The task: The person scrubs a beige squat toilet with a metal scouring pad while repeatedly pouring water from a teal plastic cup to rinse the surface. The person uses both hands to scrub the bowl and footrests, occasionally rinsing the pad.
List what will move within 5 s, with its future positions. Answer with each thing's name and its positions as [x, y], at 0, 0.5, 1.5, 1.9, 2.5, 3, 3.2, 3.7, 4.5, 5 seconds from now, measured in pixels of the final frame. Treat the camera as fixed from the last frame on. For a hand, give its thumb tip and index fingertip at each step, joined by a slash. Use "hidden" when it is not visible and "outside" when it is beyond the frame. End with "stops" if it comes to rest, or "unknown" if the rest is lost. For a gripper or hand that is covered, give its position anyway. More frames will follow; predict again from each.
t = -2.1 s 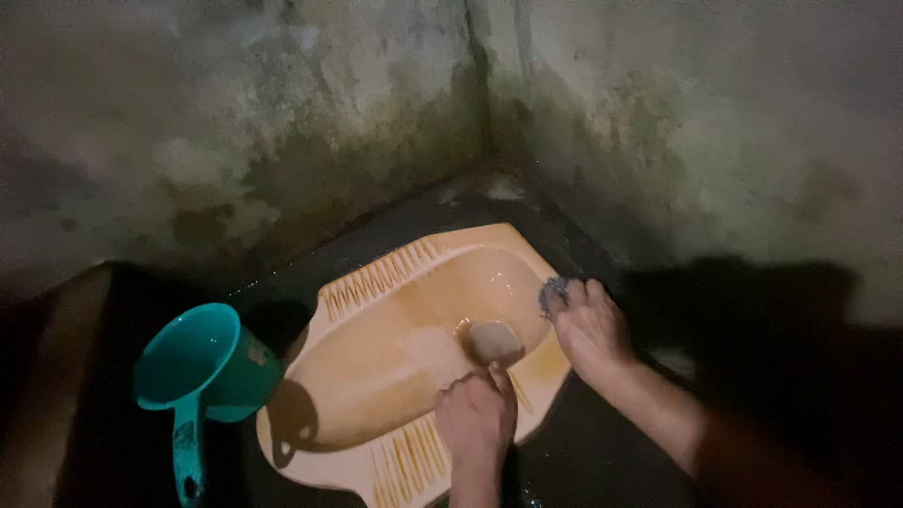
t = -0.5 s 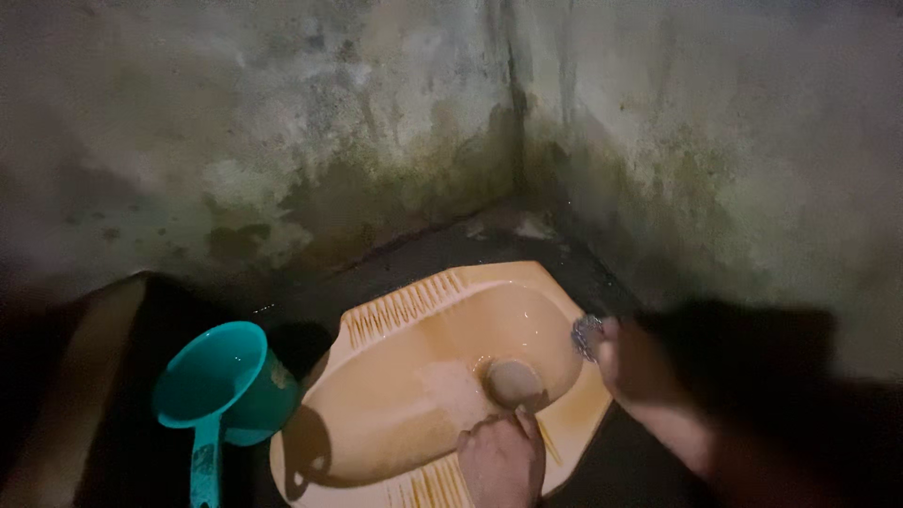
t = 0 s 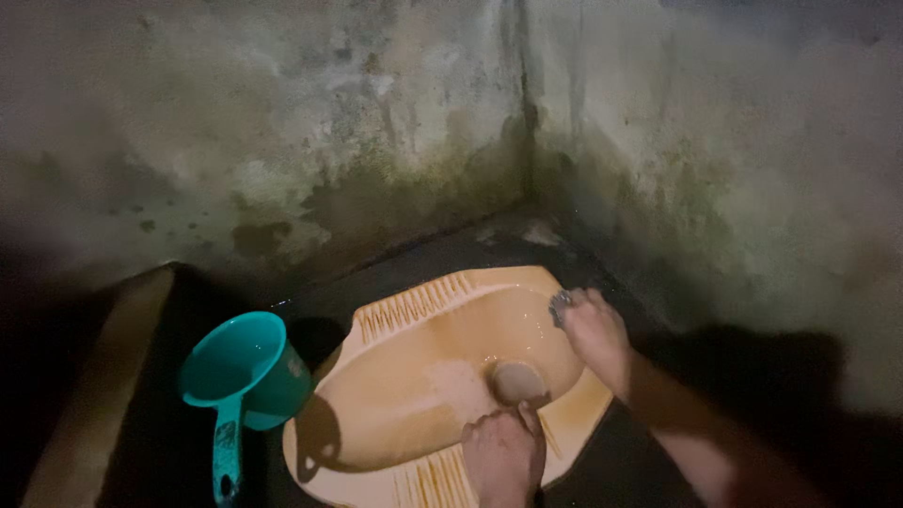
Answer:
metal scouring pad: [562, 308] [567, 317] [484, 447] [424, 458] [452, 462] [332, 489] outside [339, 480] [382, 480] [379, 472]
left hand: [525, 404]/[520, 433] [521, 402]/[514, 428] [364, 442]/[357, 460] [356, 431]/[352, 451] [294, 436]/[289, 439] [278, 437]/[282, 456] [274, 436]/[280, 442] [277, 433]/[281, 444] [347, 438]/[350, 440] [344, 433]/[345, 438]
right hand: [580, 323]/[569, 312] [583, 336]/[574, 327] [502, 463]/[489, 441] [457, 466]/[418, 445] [479, 482]/[442, 460] outside/[334, 506] outside [361, 489]/[337, 473] [417, 479]/[384, 483] [416, 470]/[375, 471]

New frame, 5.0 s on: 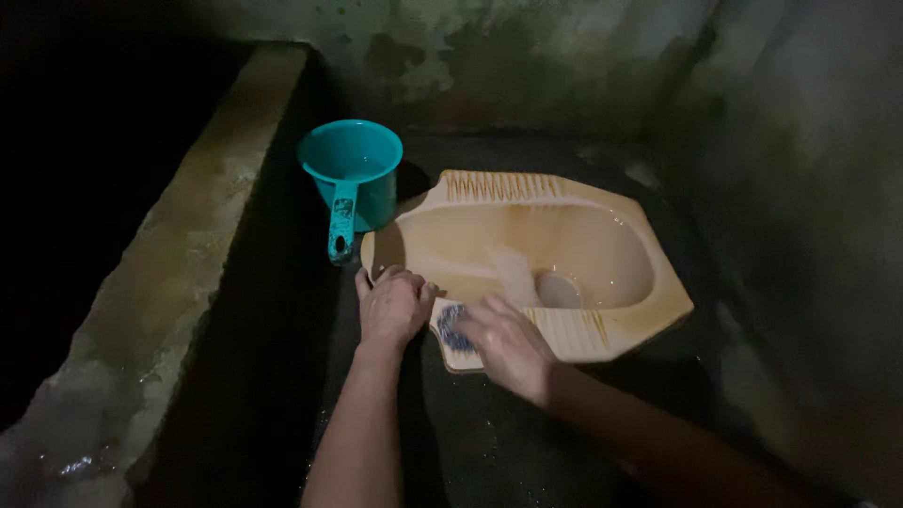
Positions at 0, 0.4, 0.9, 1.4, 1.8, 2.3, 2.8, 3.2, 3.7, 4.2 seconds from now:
metal scouring pad: [456, 327] [449, 315] [459, 350] [452, 358] [424, 333] [518, 324] [559, 321] [532, 329] [600, 307] [583, 321]
left hand: [430, 286]/[423, 292] [430, 284]/[422, 290] [425, 262]/[419, 286] [419, 261]/[419, 293] [418, 262]/[418, 293] [422, 261]/[412, 288] [429, 266]/[416, 290] [463, 274]/[431, 299] [550, 317]/[515, 321] [562, 327]/[520, 326]
right hand: [488, 340]/[454, 325] [485, 329]/[448, 312] [470, 368]/[452, 347] [469, 373]/[460, 363] [443, 343]/[433, 337] [526, 334]/[521, 325] [573, 335]/[574, 324] [554, 350]/[547, 344] [613, 315]/[604, 305] [591, 333]/[589, 319]

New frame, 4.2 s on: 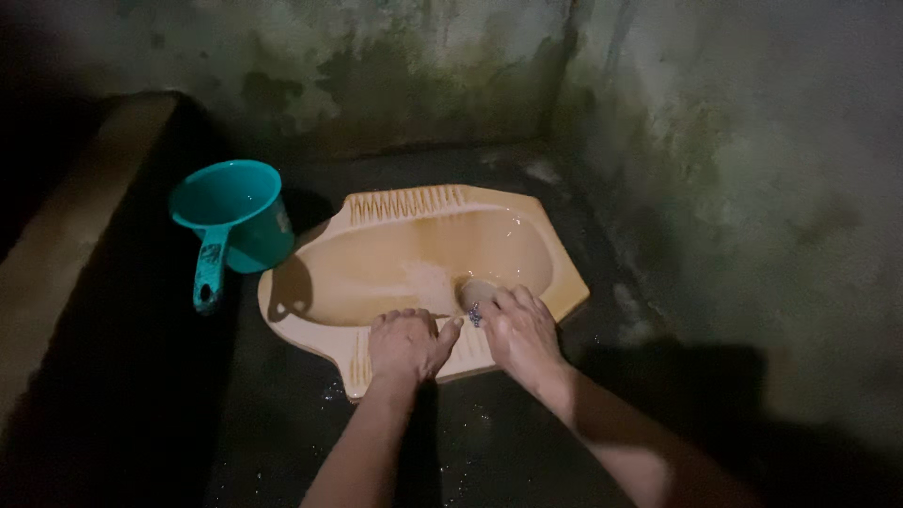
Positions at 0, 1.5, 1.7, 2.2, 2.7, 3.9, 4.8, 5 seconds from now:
metal scouring pad: [477, 313] [469, 327] [519, 302] [510, 307] [519, 317] [545, 295] [561, 242] [572, 265]
left hand: [458, 323]/[427, 329] [440, 332]/[427, 321] [436, 330]/[429, 312] [437, 319]/[424, 316] [440, 325]/[430, 308] [446, 322]/[432, 326] stops
right hand: [485, 323]/[482, 310] [486, 329]/[476, 320] [528, 310]/[519, 299] [517, 324]/[510, 305] [524, 329]/[528, 329] [555, 315]/[541, 296] [562, 255]/[551, 243] [572, 278]/[566, 265]

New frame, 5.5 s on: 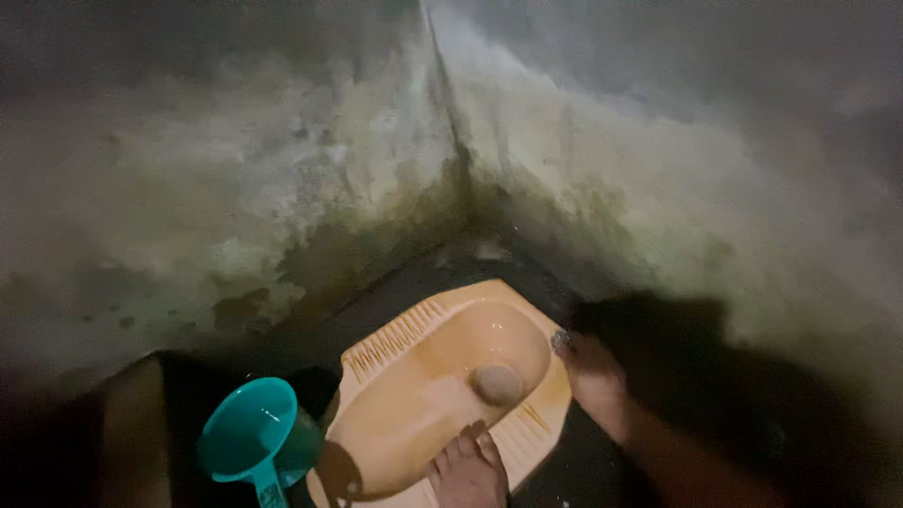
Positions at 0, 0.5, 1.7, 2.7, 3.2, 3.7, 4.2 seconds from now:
metal scouring pad: [563, 341] [536, 300] [510, 292] [524, 304] [538, 328] [515, 308] [510, 309]
left hand: [484, 434]/[469, 417] [484, 425]/[456, 428] [485, 426]/[463, 422] [496, 422]/[472, 405] [505, 411]/[478, 414] stops
right hand: [558, 345]/[561, 350] [543, 316]/[533, 298] [517, 304]/[508, 284] [539, 323]/[520, 302] [556, 344]/[535, 325] [522, 319]/[514, 308] [520, 323]/[507, 309]

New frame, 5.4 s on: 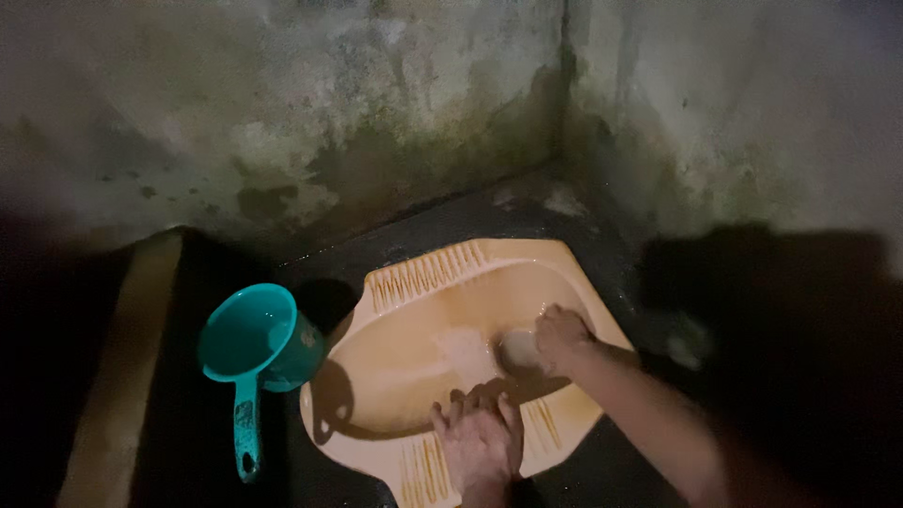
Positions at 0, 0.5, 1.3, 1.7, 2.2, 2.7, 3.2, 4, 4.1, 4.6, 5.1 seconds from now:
metal scouring pad: [547, 312] [546, 318] hidden hidden hidden hidden hidden hidden hidden [497, 358] [547, 306]
left hand: [502, 398]/[490, 394] [504, 395]/[489, 392] [501, 391]/[487, 393] [504, 395]/[490, 391] [488, 397]/[458, 373] [491, 406]/[460, 375] [490, 402]/[464, 376] [487, 402]/[465, 381] stops
right hand: [552, 369]/[554, 337] [550, 363]/[547, 341] [517, 358]/[538, 354] [528, 366]/[537, 359] [536, 367]/[538, 357] [533, 365]/[532, 358] [536, 369]/[538, 359] [543, 380]/[541, 364] [550, 369]/[548, 351] [515, 373]/[515, 359] [552, 359]/[548, 340]

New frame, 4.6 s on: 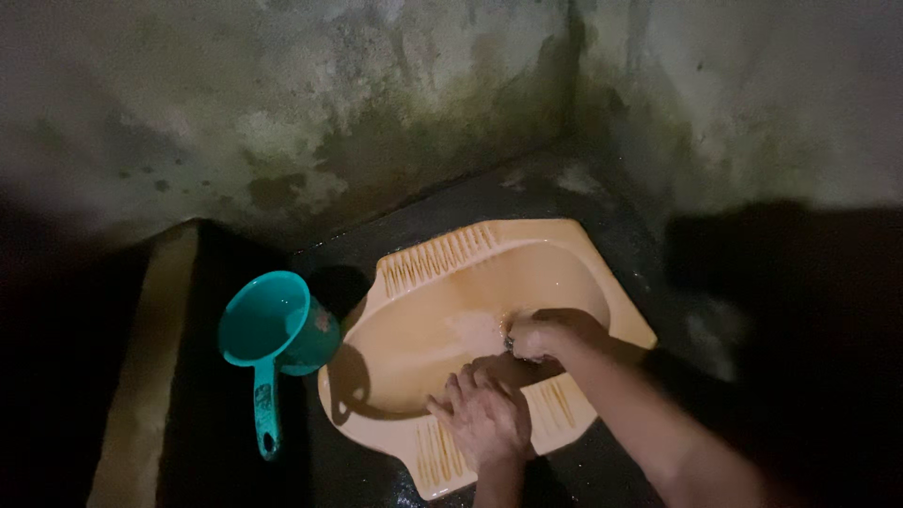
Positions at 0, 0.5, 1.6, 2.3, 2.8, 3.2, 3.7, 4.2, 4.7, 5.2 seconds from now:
metal scouring pad: [509, 341] [558, 289] hidden hidden hidden [439, 404] [457, 390] [473, 378] [371, 397] [403, 388]
left hand: [497, 382]/[482, 375] [498, 384]/[477, 371] [498, 365]/[459, 339] [478, 372]/[449, 346] [401, 448]/[346, 429] [402, 451]/[350, 425] [414, 439]/[347, 422] stops
right hand: [528, 356]/[528, 343] [564, 341]/[561, 322] [515, 373]/[517, 373] [510, 367]/[497, 371] [531, 359]/[533, 359] [458, 402]/[447, 404] [473, 399]/[465, 396] [483, 371]/[474, 379] [390, 397]/[382, 398] [426, 386]/[409, 392]

